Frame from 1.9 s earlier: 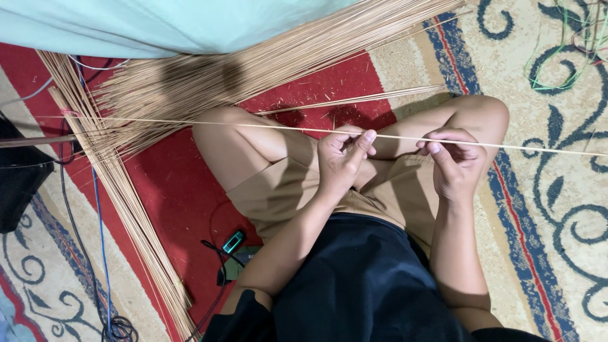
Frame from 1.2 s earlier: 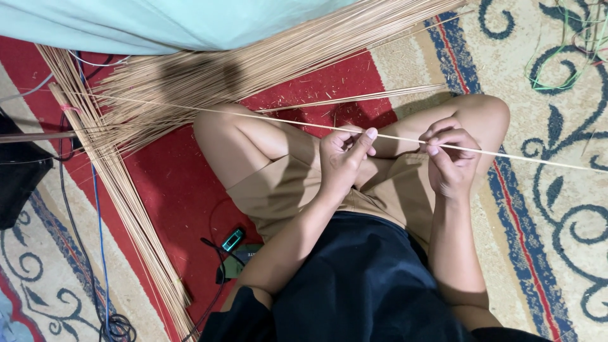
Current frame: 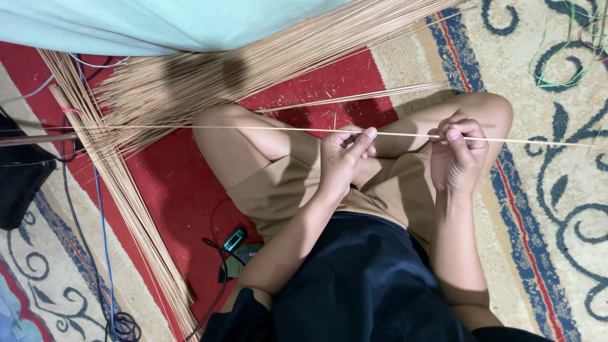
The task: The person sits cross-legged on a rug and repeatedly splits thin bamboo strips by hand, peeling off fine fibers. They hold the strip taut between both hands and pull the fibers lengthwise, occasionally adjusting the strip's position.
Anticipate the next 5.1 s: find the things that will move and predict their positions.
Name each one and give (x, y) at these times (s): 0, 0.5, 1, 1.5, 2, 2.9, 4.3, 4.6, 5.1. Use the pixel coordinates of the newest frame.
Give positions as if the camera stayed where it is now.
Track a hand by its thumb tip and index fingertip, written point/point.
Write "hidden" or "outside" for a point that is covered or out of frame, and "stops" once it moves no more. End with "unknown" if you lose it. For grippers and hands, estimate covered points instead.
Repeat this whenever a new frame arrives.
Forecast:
long thin bamboo strip: (337, 131) (337, 130) (337, 129) (337, 127) (338, 125) (333, 118) (331, 131) (332, 113) (335, 124)
left hand: (376, 130)/(377, 135) (377, 130)/(376, 136) (374, 130)/(374, 131) (369, 127)/(370, 127) (341, 123)/(344, 123) (298, 109)/(313, 114) (365, 122)/(381, 125) (295, 106)/(317, 107) (357, 118)/(366, 119)
right hand: (451, 129)/(451, 128) (452, 129)/(455, 116) (436, 136)/(439, 126) (473, 129)/(472, 123) (486, 127)/(473, 126) (534, 126)/(515, 126) (458, 115)/(445, 116) (537, 118)/(521, 119) (432, 126)/(414, 126)

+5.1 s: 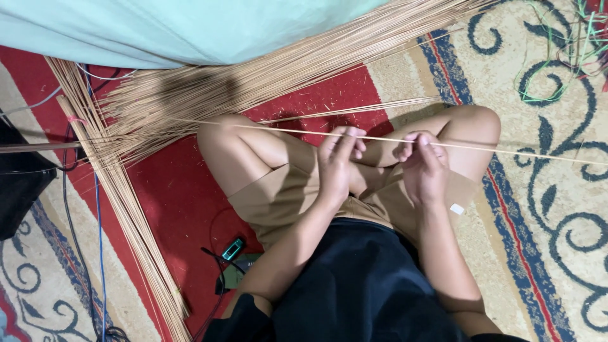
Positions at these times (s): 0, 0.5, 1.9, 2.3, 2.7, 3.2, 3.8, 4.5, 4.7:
long thin bamboo strip: (333, 135) (329, 124) (329, 137) (317, 135) (301, 135) (239, 151) (243, 150) (271, 144) (275, 145)
left hand: (353, 130)/(362, 131) (286, 114)/(297, 116) (352, 129)/(360, 131) (308, 127)/(318, 128) (331, 127)/(340, 129) (362, 135)/(371, 133) (369, 139)/(375, 139) (368, 140)/(376, 139) (361, 137)/(371, 136)
right hand: (425, 138)/(408, 138) (488, 133)/(474, 130) (402, 136)/(391, 136) (483, 132)/(467, 126) (462, 134)/(448, 129) (474, 131)/(461, 125) (425, 138)/(418, 137) (416, 142)/(408, 141) (472, 135)/(459, 132)

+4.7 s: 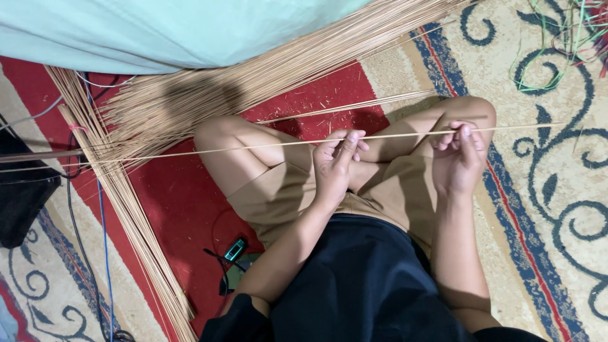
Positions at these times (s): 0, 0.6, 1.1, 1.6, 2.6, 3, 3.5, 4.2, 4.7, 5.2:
long thin bamboo strip: (271, 145) (274, 139) (280, 144) (272, 142) (302, 142) (306, 137) (294, 144) (306, 136) (295, 143) (265, 148)
left hand: (355, 134)/(364, 132) (355, 133)/(365, 132) (353, 133)/(364, 133) (338, 130)/(349, 129) (342, 130)/(355, 131) (316, 129)/(331, 129) (355, 131)/(364, 132) (328, 128)/(342, 130) (340, 131)/(357, 134) (381, 137)/(385, 133)
right hand: (467, 127)/(455, 124) (414, 136)/(405, 136) (497, 128)/(486, 123) (471, 127)/(460, 124) (471, 122)/(458, 121) (472, 117)/(455, 116) (430, 127)/(415, 129) (430, 126)/(413, 127) (474, 124)/(457, 122) (434, 129)/(420, 127)

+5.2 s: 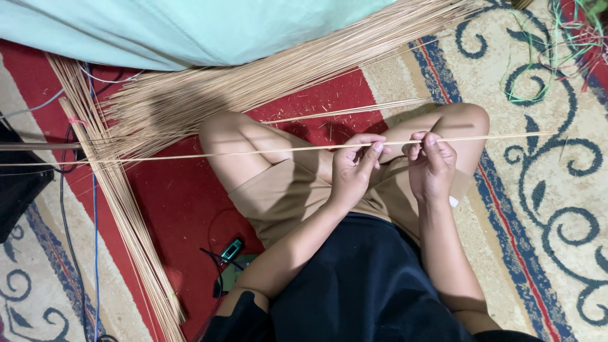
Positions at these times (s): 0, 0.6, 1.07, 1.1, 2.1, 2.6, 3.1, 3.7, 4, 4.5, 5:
long thin bamboo strip: (268, 151) (270, 151) (260, 147) (258, 147) (258, 152) (258, 150) (284, 141) (302, 143) (303, 144) (313, 143) (310, 143)
left hand: (382, 142)/(386, 139) (379, 144)/(383, 141) (368, 140)/(372, 139) (366, 139)/(370, 138) (377, 143)/(379, 143) (381, 142)/(383, 145) (377, 141)/(382, 143) (361, 136)/(371, 140) (373, 140)/(385, 144) (360, 136)/(383, 141) (378, 141)/(386, 139)
right hand: (431, 138)/(418, 135) (424, 141)/(416, 140) (426, 141)/(420, 136) (432, 140)/(425, 135) (410, 141)/(404, 138) (409, 142)/(401, 141) (426, 143)/(415, 144) (456, 138)/(441, 139) (407, 148)/(393, 148) (418, 146)/(403, 143) (438, 140)/(423, 138)

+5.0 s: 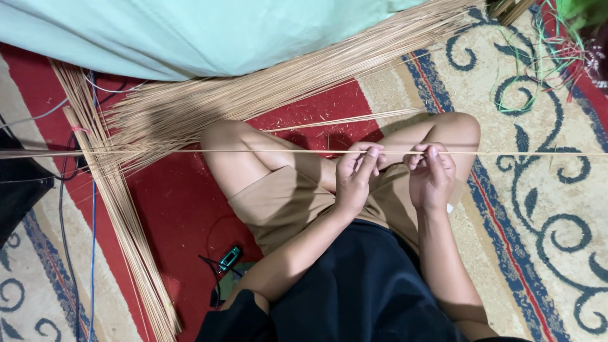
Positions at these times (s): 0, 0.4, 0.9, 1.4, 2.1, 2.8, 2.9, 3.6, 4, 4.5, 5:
long thin bamboo strip: (309, 151) (304, 143) (310, 145) (302, 146) (286, 149) (244, 160) (242, 158) (238, 157) (231, 150) (242, 152) (239, 154)
left hand: (375, 149)/(383, 147) (372, 145)/(383, 145) (366, 143)/(375, 143) (378, 148)/(384, 147) (361, 145)/(368, 146) (370, 148)/(376, 146) (363, 147)/(370, 146) (353, 146)/(362, 146) (343, 143)/(350, 144) (355, 145)/(363, 145) (375, 152)/(373, 149)
right hand: (433, 149)/(419, 147) (430, 147)/(412, 148) (437, 147)/(419, 145) (407, 151)/(396, 151) (409, 147)/(396, 147) (402, 147)/(395, 145) (409, 146)/(404, 144) (423, 144)/(413, 142) (496, 139)/(487, 138) (405, 147)/(398, 145) (426, 149)/(414, 148)

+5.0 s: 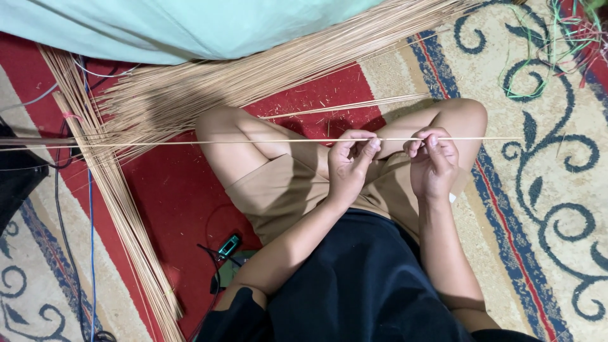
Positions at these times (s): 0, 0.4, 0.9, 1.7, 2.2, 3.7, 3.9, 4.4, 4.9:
long thin bamboo strip: (237, 142) (238, 146) (246, 148) (250, 140) (276, 145) (307, 144) (315, 146) (315, 136) (310, 136)
left hand: (379, 140)/(377, 137) (387, 147)/(383, 140) (382, 144)/(384, 144) (380, 149)/(381, 140) (370, 138)/(377, 136) (360, 140)/(368, 136) (365, 142)/(373, 140) (332, 134)/(337, 130) (323, 134)/(333, 131)
right hand: (433, 137)/(420, 136) (428, 140)/(416, 140) (428, 145)/(416, 148) (435, 146)/(423, 146) (446, 136)/(436, 135) (468, 133)/(456, 132) (492, 133)/(480, 135) (491, 144)/(479, 142) (440, 145)/(426, 145)

